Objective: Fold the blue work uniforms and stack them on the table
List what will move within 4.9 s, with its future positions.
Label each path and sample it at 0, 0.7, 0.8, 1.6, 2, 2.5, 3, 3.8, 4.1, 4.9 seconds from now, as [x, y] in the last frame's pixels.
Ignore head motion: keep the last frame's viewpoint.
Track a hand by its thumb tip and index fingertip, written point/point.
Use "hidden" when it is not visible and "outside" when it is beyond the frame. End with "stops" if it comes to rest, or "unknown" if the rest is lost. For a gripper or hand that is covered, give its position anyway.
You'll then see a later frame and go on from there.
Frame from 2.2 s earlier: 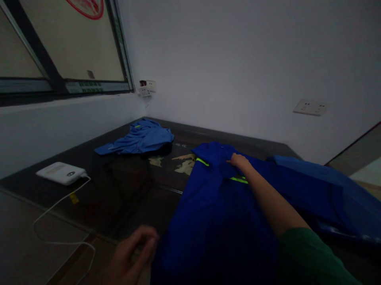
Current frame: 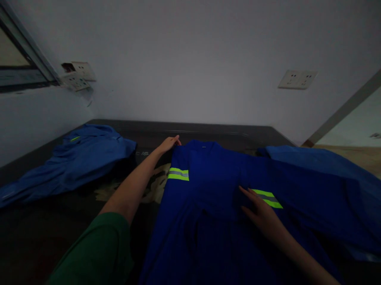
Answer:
royal blue work jacket with reflective stripes: [217, 212] [218, 217] [221, 223] [236, 273] [231, 277] [227, 260] [228, 260] [243, 276] outside [233, 274]
left hand: [180, 136]/[180, 147] [179, 142]/[183, 139] [185, 163]/[188, 160] outside/[205, 284] [184, 249]/[195, 226] [201, 217]/[203, 210] [204, 210]/[205, 206] outside unknown
right hand: [243, 205]/[238, 187] [244, 199]/[243, 184] [228, 211]/[219, 196] [199, 216]/[196, 213] [204, 212]/[201, 209] [206, 215]/[202, 214] [210, 231]/[203, 221] [200, 206]/[197, 204] [200, 206]/[197, 201] [159, 191]/[166, 184]

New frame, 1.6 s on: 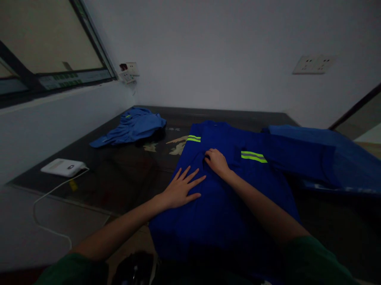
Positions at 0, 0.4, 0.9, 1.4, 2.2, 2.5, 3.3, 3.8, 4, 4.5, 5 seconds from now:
royal blue work jacket with reflective stripes: [223, 180] [221, 182] [221, 180] [221, 180] [227, 183] [226, 186] [222, 181] [216, 182] stops
left hand: [200, 197]/[206, 178] [196, 163]/[203, 155] [207, 156]/[209, 154] [210, 155]/[210, 155] [201, 200]/[206, 184] [192, 279]/[198, 237] [160, 250]/[163, 245] [148, 265]/[155, 252] [143, 259]/[155, 251] [168, 245]/[176, 233] [187, 244]/[192, 220]
right hand: [206, 158]/[204, 157] [209, 154]/[208, 155] [210, 156]/[208, 158] [212, 165]/[208, 162] [207, 155]/[205, 155] [207, 156]/[206, 154] [182, 146]/[186, 145] [183, 140]/[184, 142] [180, 143]/[184, 145] [198, 149]/[206, 150] [198, 146]/[200, 148]

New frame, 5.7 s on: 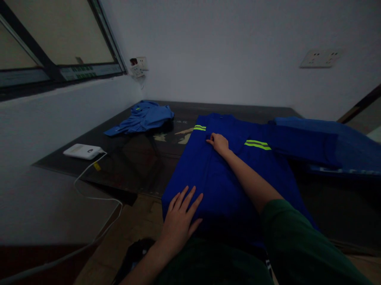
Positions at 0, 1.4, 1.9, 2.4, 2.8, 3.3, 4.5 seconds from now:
royal blue work jacket with reflective stripes: [227, 168] [224, 162] [224, 162] [225, 162] [225, 160] [226, 157] [224, 152]
left hand: [199, 217]/[203, 196] [203, 137]/[208, 135] [207, 138]/[208, 134] [211, 141]/[213, 135] [212, 140]/[214, 134] [210, 135]/[212, 132] [202, 115]/[201, 118]
right hand: [207, 141]/[211, 141] [205, 139]/[207, 139] [208, 142]/[211, 139] [212, 154]/[210, 147] [216, 153]/[211, 146] [221, 150]/[215, 145] [218, 154]/[208, 149]

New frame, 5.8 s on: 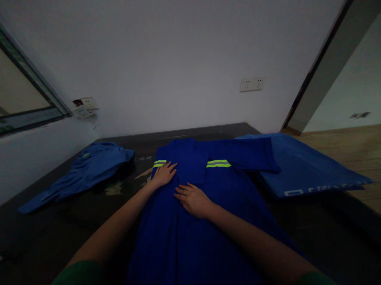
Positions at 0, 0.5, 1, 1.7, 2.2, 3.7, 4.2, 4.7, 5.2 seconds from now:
royal blue work jacket with reflective stripes: [198, 199] [199, 206] [200, 205] [204, 207] [209, 234] [181, 234] [181, 231] [182, 242] [177, 246]
left hand: [175, 169]/[177, 163] [176, 172]/[176, 164] [189, 167]/[185, 157] [273, 169]/[275, 165] [187, 137]/[186, 126] [146, 166]/[152, 160] [182, 222]/[189, 204] [185, 248]/[192, 224] [167, 198]/[177, 185]
right hand: [180, 202]/[173, 196] [196, 225]/[186, 218] outside unknown

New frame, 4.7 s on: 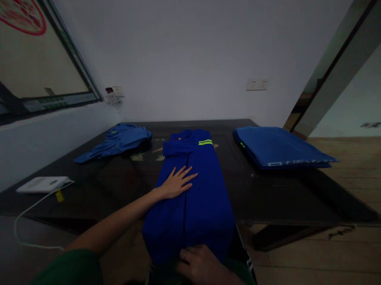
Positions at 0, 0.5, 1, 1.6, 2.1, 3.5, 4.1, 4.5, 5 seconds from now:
royal blue work jacket with reflective stripes: [190, 182] [189, 177] [190, 169] [191, 166] [191, 166] [189, 167] stops
left hand: [192, 185]/[197, 174] [180, 159]/[188, 151] [184, 157]/[190, 153] [184, 155]/[190, 151] [185, 156]/[191, 153] [180, 160]/[187, 152] [186, 159]/[188, 158] [184, 164]/[189, 163] [186, 165]/[189, 160]
right hand: [178, 271]/[183, 268] [201, 226]/[192, 233] [208, 130]/[205, 128] [202, 132]/[204, 135] [204, 132]/[206, 134] [194, 150]/[192, 151] [194, 148]/[192, 149] [192, 156]/[188, 155] [190, 156]/[188, 156]

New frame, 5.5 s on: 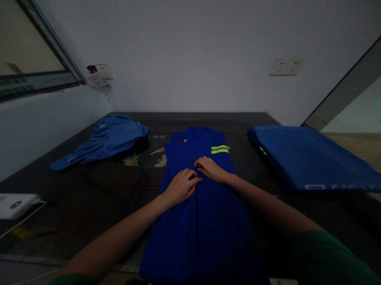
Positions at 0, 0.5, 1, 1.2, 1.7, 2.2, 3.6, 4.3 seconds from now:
left hand: [194, 184]/[203, 180] [203, 165]/[202, 169] [202, 170]/[199, 169] [204, 172]/[198, 168] [200, 173]/[202, 165] [198, 169]/[197, 162] [193, 192]/[198, 176] [193, 192]/[198, 178]
right hand: [198, 169]/[195, 168] [209, 157]/[207, 156] [208, 159]/[205, 158] [209, 159]/[205, 157] [206, 159]/[204, 153] [198, 162]/[195, 156] [199, 167]/[198, 168] [197, 166]/[195, 165]

